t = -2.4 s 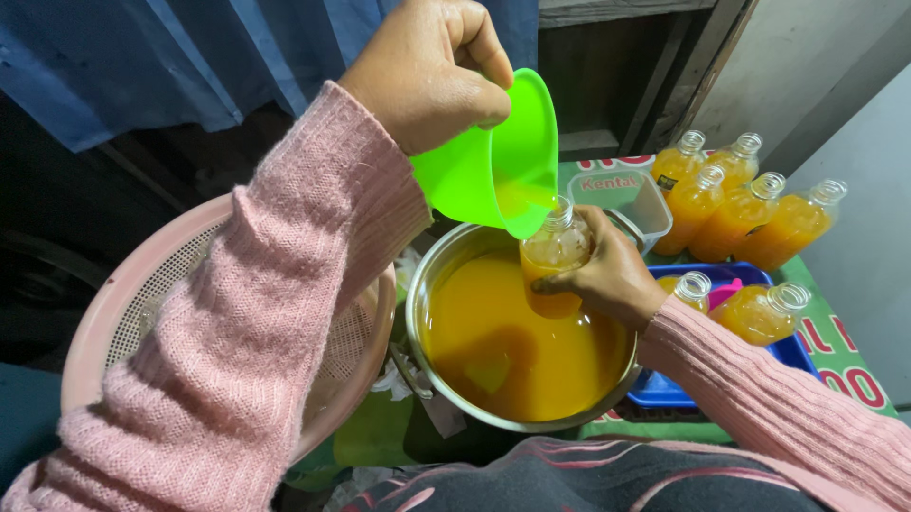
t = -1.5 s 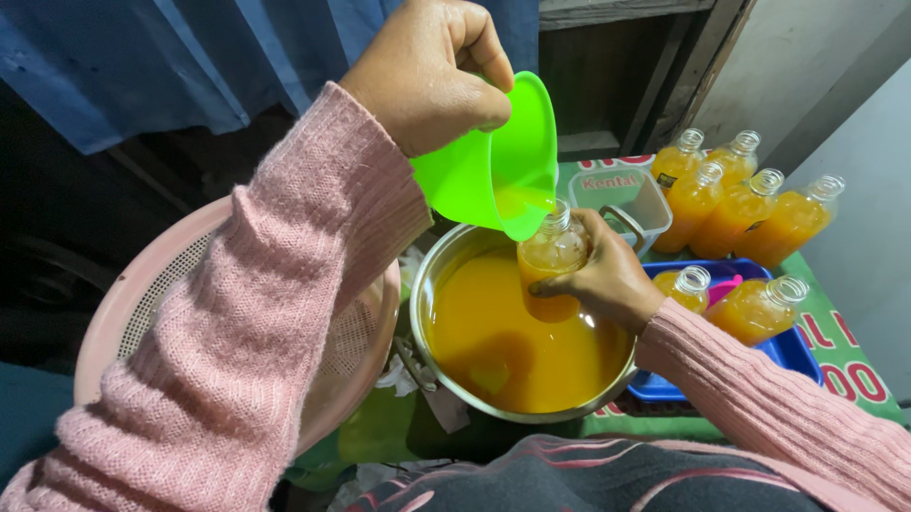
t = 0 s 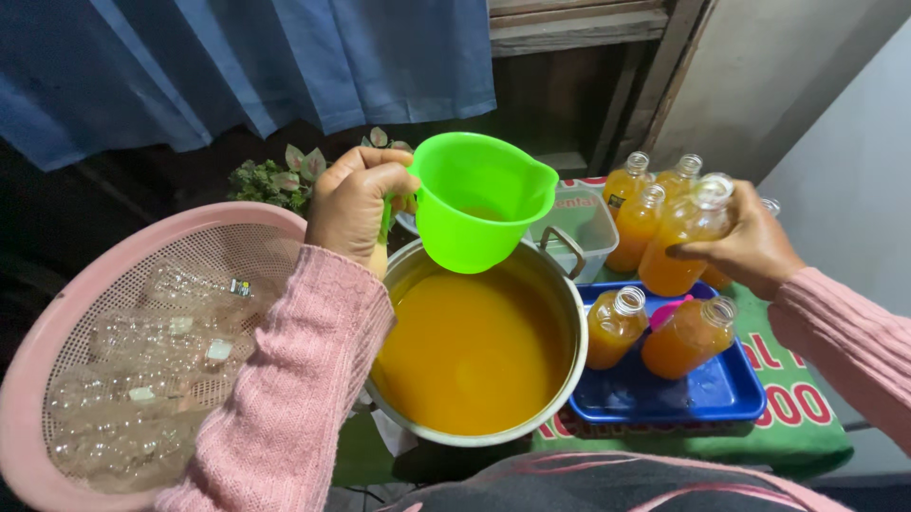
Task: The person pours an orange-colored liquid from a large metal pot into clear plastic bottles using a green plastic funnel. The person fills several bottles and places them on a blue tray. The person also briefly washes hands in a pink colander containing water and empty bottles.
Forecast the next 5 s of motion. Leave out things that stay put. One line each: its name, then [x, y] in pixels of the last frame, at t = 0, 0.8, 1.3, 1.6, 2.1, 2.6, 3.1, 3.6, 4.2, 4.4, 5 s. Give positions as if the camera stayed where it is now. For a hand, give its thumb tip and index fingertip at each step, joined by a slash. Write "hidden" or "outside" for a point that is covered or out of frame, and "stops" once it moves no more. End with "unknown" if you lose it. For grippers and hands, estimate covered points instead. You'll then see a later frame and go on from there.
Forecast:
green plastic measuring cup: [478, 202] [498, 213] [484, 211] [471, 204] [428, 188] [377, 174] [385, 184] [487, 178] [530, 172] [529, 173] [512, 176]
bottle of orange liquid: [685, 239] [653, 274] [653, 287] [653, 287] [653, 287] [653, 287] [653, 287] [653, 287] [653, 282] [657, 276] [613, 191]
clear plastic pitcher: [574, 232] [574, 232] [574, 232] [575, 227] [571, 187] [465, 164] [446, 153] stops
left hand: [409, 182]/[406, 165] [430, 204]/[426, 189] [419, 206]/[412, 187] [403, 200]/[394, 188] [357, 190]/[347, 175] [316, 179]/[305, 165] [326, 178]/[320, 167] [425, 173]/[421, 159] [470, 178]/[463, 164] [471, 178]/[464, 162] [458, 184]/[449, 169]
right hand: [673, 250]/[706, 191] [655, 312]/[643, 247] [663, 269]/[632, 241] [616, 270]/[597, 248] [593, 170]/[586, 167] [484, 176]/[480, 167] [483, 189]/[474, 171] [672, 253]/[658, 235] [656, 287]/[639, 254] [659, 282]/[640, 252] [623, 172]/[615, 146]

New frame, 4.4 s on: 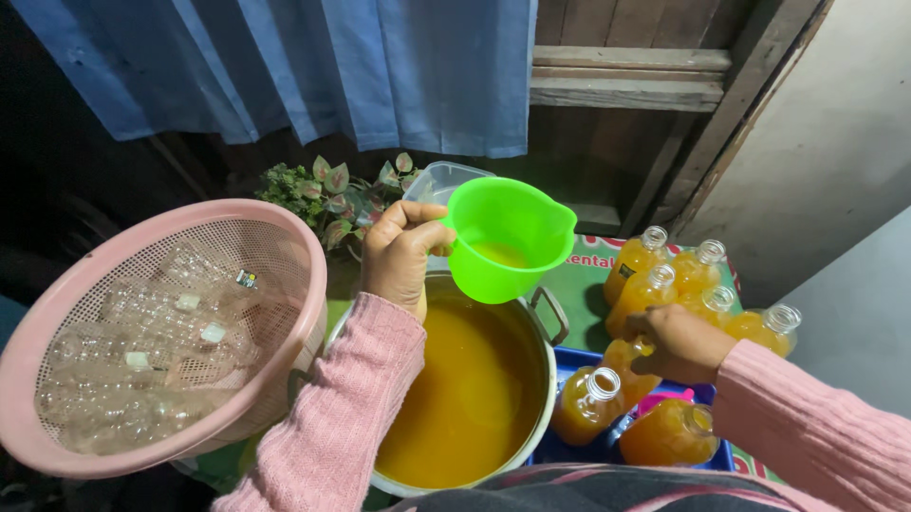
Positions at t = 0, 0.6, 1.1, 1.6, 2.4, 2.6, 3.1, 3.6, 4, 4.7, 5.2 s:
green plastic measuring cup: [505, 239] [488, 239] [481, 240] [483, 236] [497, 251] [500, 256] [501, 250] [471, 285] [452, 316] [480, 303] [508, 335]
bottle of orange liquid: [631, 364] [603, 266] [588, 263] [592, 270] [595, 259] stops
bottle of orange liquid: [588, 404] [588, 404] [588, 404] [588, 404] [588, 404] [588, 404] [590, 393] [603, 301] [594, 304] [601, 298] [601, 298]
left hand: [446, 233]/[443, 216] [435, 235]/[430, 219] [428, 233]/[422, 217] [430, 229]/[424, 214] [441, 242]/[439, 226] [446, 247]/[441, 231] [446, 244]/[441, 227] [419, 282]/[416, 267] [404, 306]/[401, 307] [496, 354]/[479, 342] [576, 390]/[576, 380]
right hand: [636, 369]/[624, 332] [620, 248]/[618, 220] [597, 247]/[593, 224] [597, 251]/[599, 230] [646, 354]/[628, 326] [614, 406]/[592, 360] [602, 393]/[588, 358] [616, 289]/[621, 257] [601, 291]/[607, 267] [538, 302]/[548, 320] [562, 330]/[562, 333]

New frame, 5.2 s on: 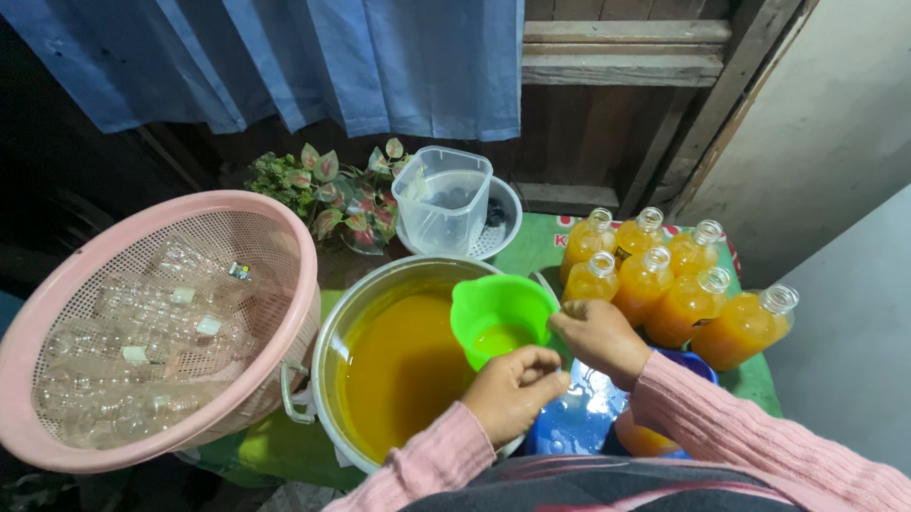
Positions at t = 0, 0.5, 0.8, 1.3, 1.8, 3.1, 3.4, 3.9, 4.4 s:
green plastic measuring cup: [503, 321] [460, 360] stops
bottle of orange liquid: [645, 434] [645, 434] [645, 434] [645, 434] [645, 434] [645, 434] [645, 434] [655, 423] [617, 283]
left hand: [565, 381]/[566, 370] [553, 304]/[529, 254] [596, 256]/[544, 131] [597, 291]/[547, 163] [578, 373]/[530, 248] [713, 376]/[663, 275] [655, 383]/[631, 319] [607, 385]/[595, 358] [554, 325]/[552, 247]
right hand: [554, 319]/[554, 321] [549, 346]/[566, 289] [634, 289]/[738, 156] [622, 294]/[714, 153] [580, 377]/[659, 250] [796, 364]/[855, 273] [686, 409]/[688, 359] [657, 416]/[665, 382] [635, 254]/[650, 228]

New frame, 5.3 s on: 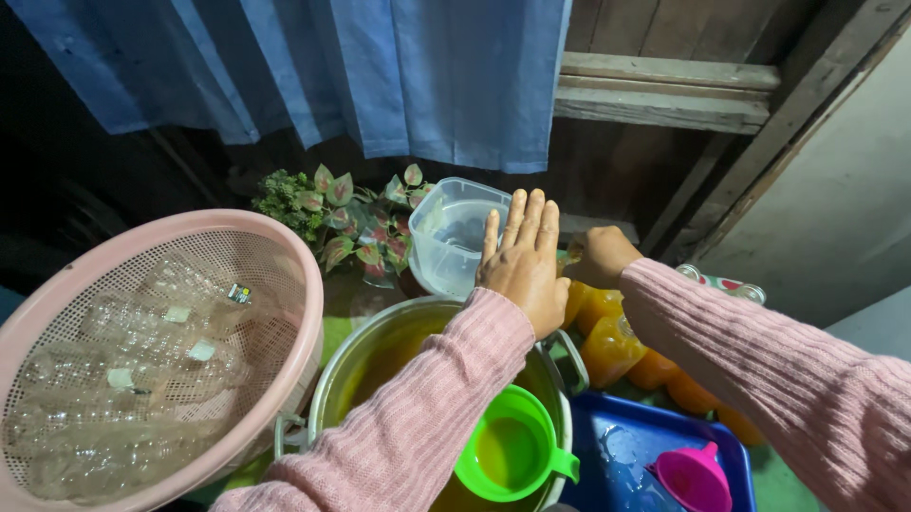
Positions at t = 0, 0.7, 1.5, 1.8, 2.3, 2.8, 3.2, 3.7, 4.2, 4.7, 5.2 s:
small pink funnel: [693, 478] [693, 478] [693, 478] [693, 478] [693, 478] [693, 478] [692, 473] [691, 467] [665, 454] [594, 501] [579, 499]
left hand: [560, 280]/[547, 200] [565, 286]/[544, 208] [612, 389]/[569, 267] [630, 469]/[580, 344] outside/[505, 405] outside/[494, 447] outside/[511, 436] outside outside outside outside
right hand: [569, 271]/[575, 250] [572, 287]/[579, 238] [738, 428]/[864, 304] [762, 509]/[881, 374] outside/[878, 443] outside/[770, 458] outside/[713, 446] [690, 509]/[695, 463] [672, 491]/[697, 444] outside/[602, 488] outside/[600, 476]

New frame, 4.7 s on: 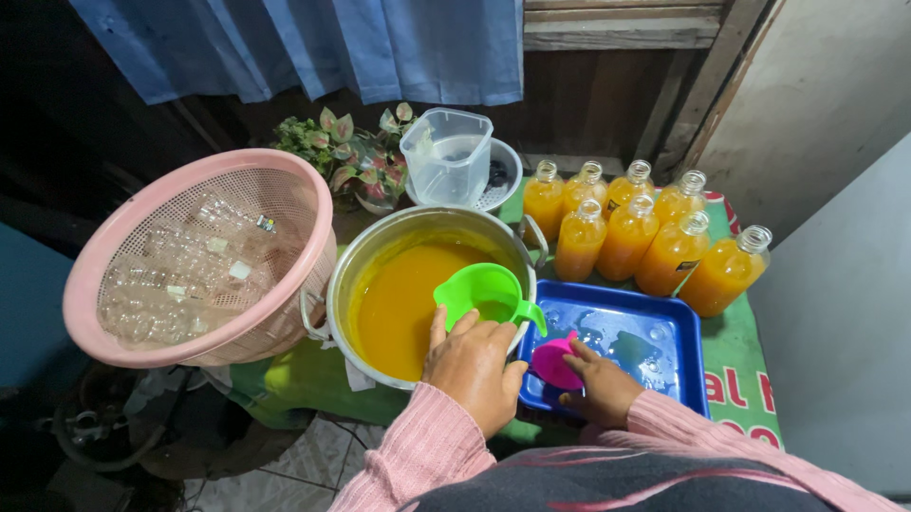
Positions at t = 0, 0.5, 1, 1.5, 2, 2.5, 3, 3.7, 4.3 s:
small pink funnel: [558, 361] [546, 362] [652, 355] [650, 363] [645, 385] hidden hidden hidden hidden
left hand: [521, 368]/[513, 340] [517, 371]/[513, 338] [530, 376]/[521, 343] [541, 307]/[486, 221] [515, 287]/[438, 183] [449, 293]/[371, 211] [361, 266]/[290, 191] [197, 243]/[145, 178] [188, 246]/[191, 229]
right hand: [562, 401]/[564, 351] [559, 390]/[563, 342] [649, 385]/[661, 344] [589, 295]/[654, 183] [570, 272]/[627, 142] [492, 285]/[524, 167] [392, 259]/[415, 153] [207, 234]/[222, 154] [211, 257]/[223, 246]

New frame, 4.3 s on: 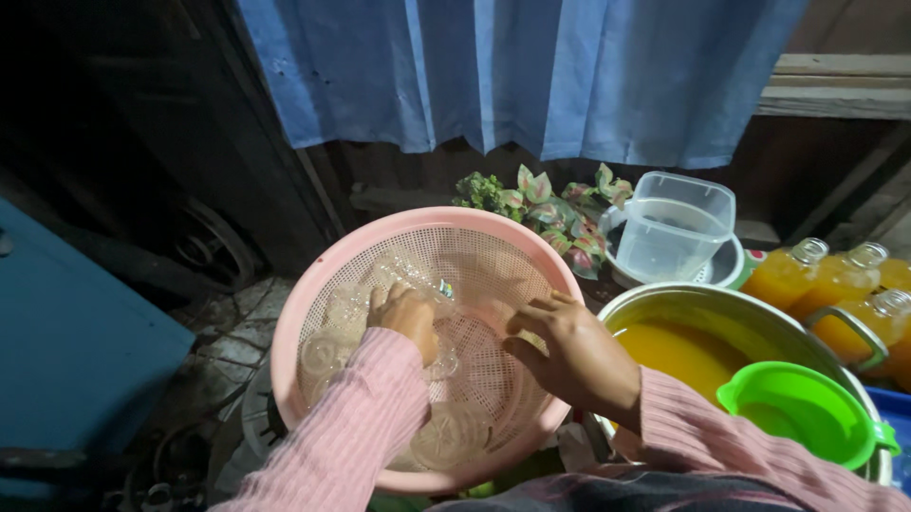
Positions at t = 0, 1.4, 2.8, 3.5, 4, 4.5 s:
empty clear bottle with white label: hidden hidden hidden [419, 343] [479, 278] [477, 264]
left hand: [437, 325]/[429, 303] [441, 321]/[411, 259] [388, 346]/[400, 313] [386, 342]/[403, 295] [385, 329]/[401, 304] [409, 324]/[424, 254]
right hand: [507, 350]/[511, 334] [471, 314]/[490, 247] [400, 337]/[437, 276] [413, 368]/[448, 309] [413, 300]/[421, 296] [393, 339]/[449, 273]

